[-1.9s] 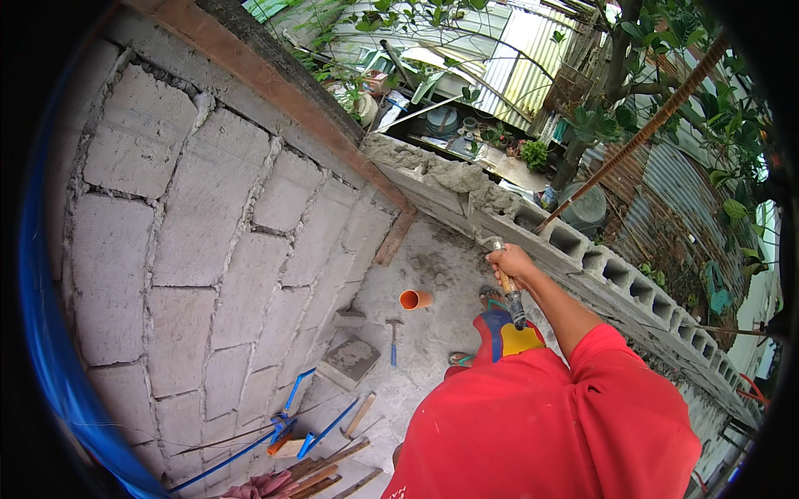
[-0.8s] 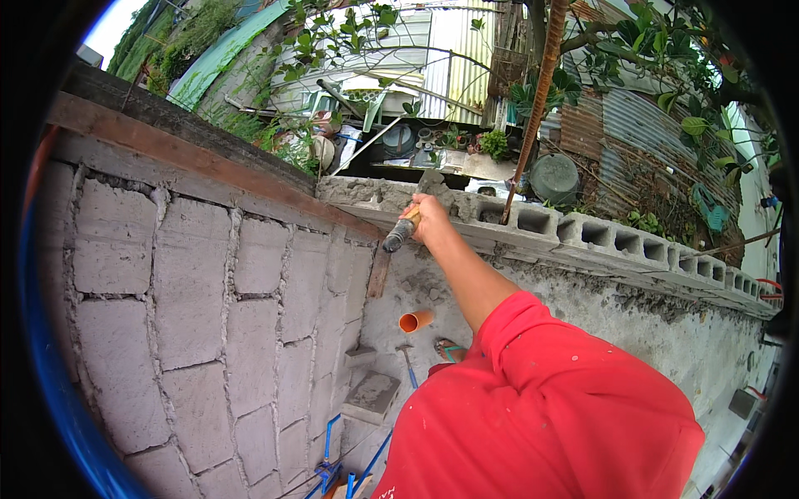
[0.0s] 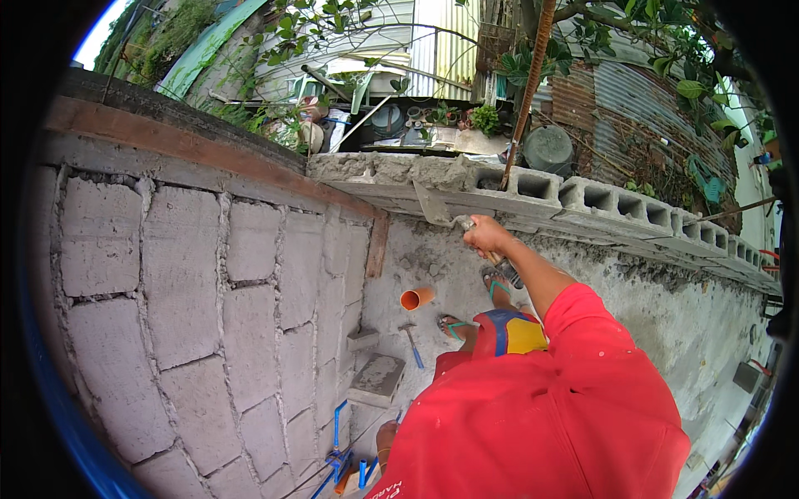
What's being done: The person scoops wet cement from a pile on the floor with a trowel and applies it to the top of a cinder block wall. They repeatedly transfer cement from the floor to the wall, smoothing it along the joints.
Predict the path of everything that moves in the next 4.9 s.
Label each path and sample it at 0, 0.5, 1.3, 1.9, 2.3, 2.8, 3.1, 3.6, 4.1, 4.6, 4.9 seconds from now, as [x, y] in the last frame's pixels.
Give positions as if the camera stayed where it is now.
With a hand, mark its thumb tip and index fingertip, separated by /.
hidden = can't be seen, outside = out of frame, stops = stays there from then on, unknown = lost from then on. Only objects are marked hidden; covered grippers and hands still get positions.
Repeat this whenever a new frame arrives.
wooden-handled masonry trowel: [461, 223] [478, 234] [449, 184] [496, 226] [431, 208] [517, 228] [526, 227] [578, 268] [529, 264] [521, 236] [529, 235]
left hand: [403, 424]/[403, 421] [405, 396]/[406, 394] [407, 407]/[405, 403] [408, 392]/[408, 391] [411, 395]/[412, 394] [419, 395]/[419, 394] [418, 388]/[418, 387] [457, 417]/[459, 415] [547, 377]/[533, 377] [566, 364]/[549, 367] [563, 363]/[546, 365]
right hand: [468, 240]/[468, 231] [476, 250]/[478, 246] [444, 182]/[448, 191] [482, 235]/[486, 240] [425, 221]/[431, 223] [508, 240]/[512, 240] [521, 237]/[526, 240] [580, 286]/[588, 279] [528, 275]/[534, 270] [526, 245]/[528, 242] [535, 246]/[534, 242]

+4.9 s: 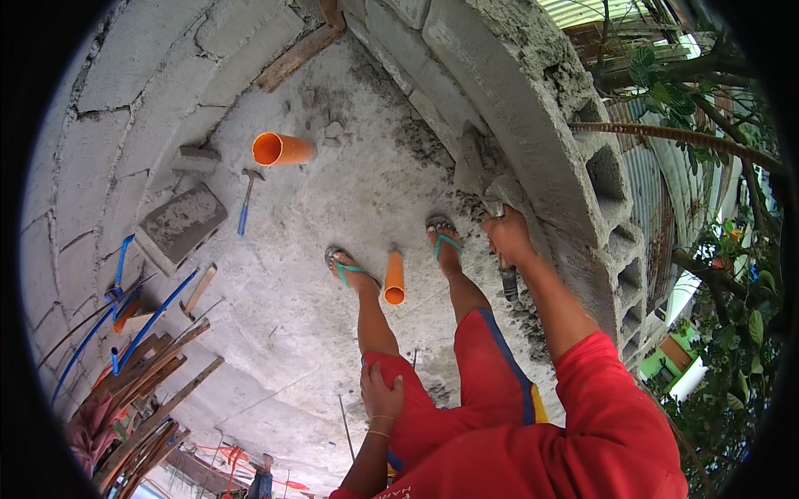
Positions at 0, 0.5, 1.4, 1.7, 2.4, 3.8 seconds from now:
wooden-handled masonry trowel: [492, 205] [566, 295] [639, 266] [633, 337] [458, 442] [381, 423]
left hand: [399, 378]/[376, 363] [383, 372]/[364, 357] [391, 423]/[390, 419] [417, 440]/[415, 434] [500, 458]/[498, 453] [471, 428]/[469, 420]
right hand: [486, 224]/[488, 218] [553, 322]/[552, 314] [634, 302]/[643, 280] [605, 357]/[616, 345] [475, 444]/[470, 436] [396, 420]/[392, 417]

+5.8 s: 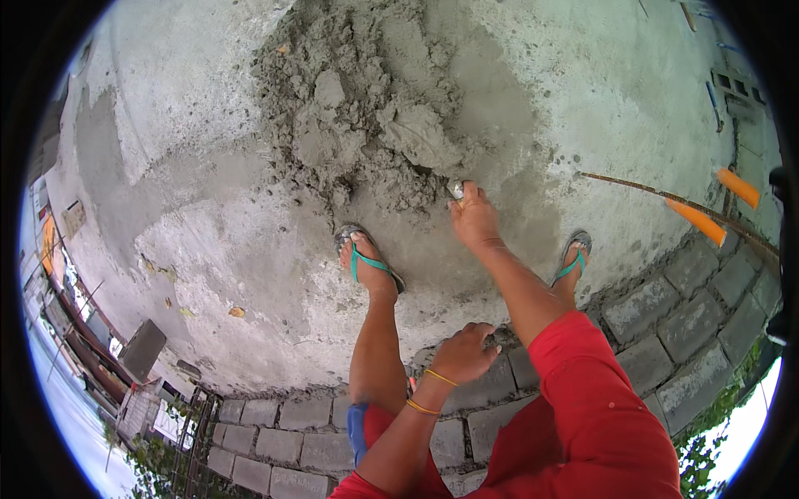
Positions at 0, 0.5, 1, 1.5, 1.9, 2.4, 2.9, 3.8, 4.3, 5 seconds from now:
wooden-handled masonry trowel: [456, 186] [479, 211] [437, 177] [526, 320] [663, 434] [720, 414] [732, 370] [724, 380] [740, 357] [732, 395]
left hand: [495, 346]/[487, 328] [494, 338]/[486, 319] [479, 339]/[472, 316] [438, 366]/[430, 351] [473, 368]/[458, 356] [652, 403]/[641, 387] [637, 463]/[621, 433] [683, 363]/[677, 350] [729, 333]/[725, 320] [755, 318]/[748, 304]
right hand: [453, 202]/[465, 191] [474, 220]/[484, 229] [427, 200]/[434, 194] [527, 355]/[533, 335] [640, 458]/[647, 451] [718, 414]/[716, 416] [727, 371]/[723, 371] [724, 375]/[722, 375] [736, 363]/[734, 361] [724, 410]/[727, 403]

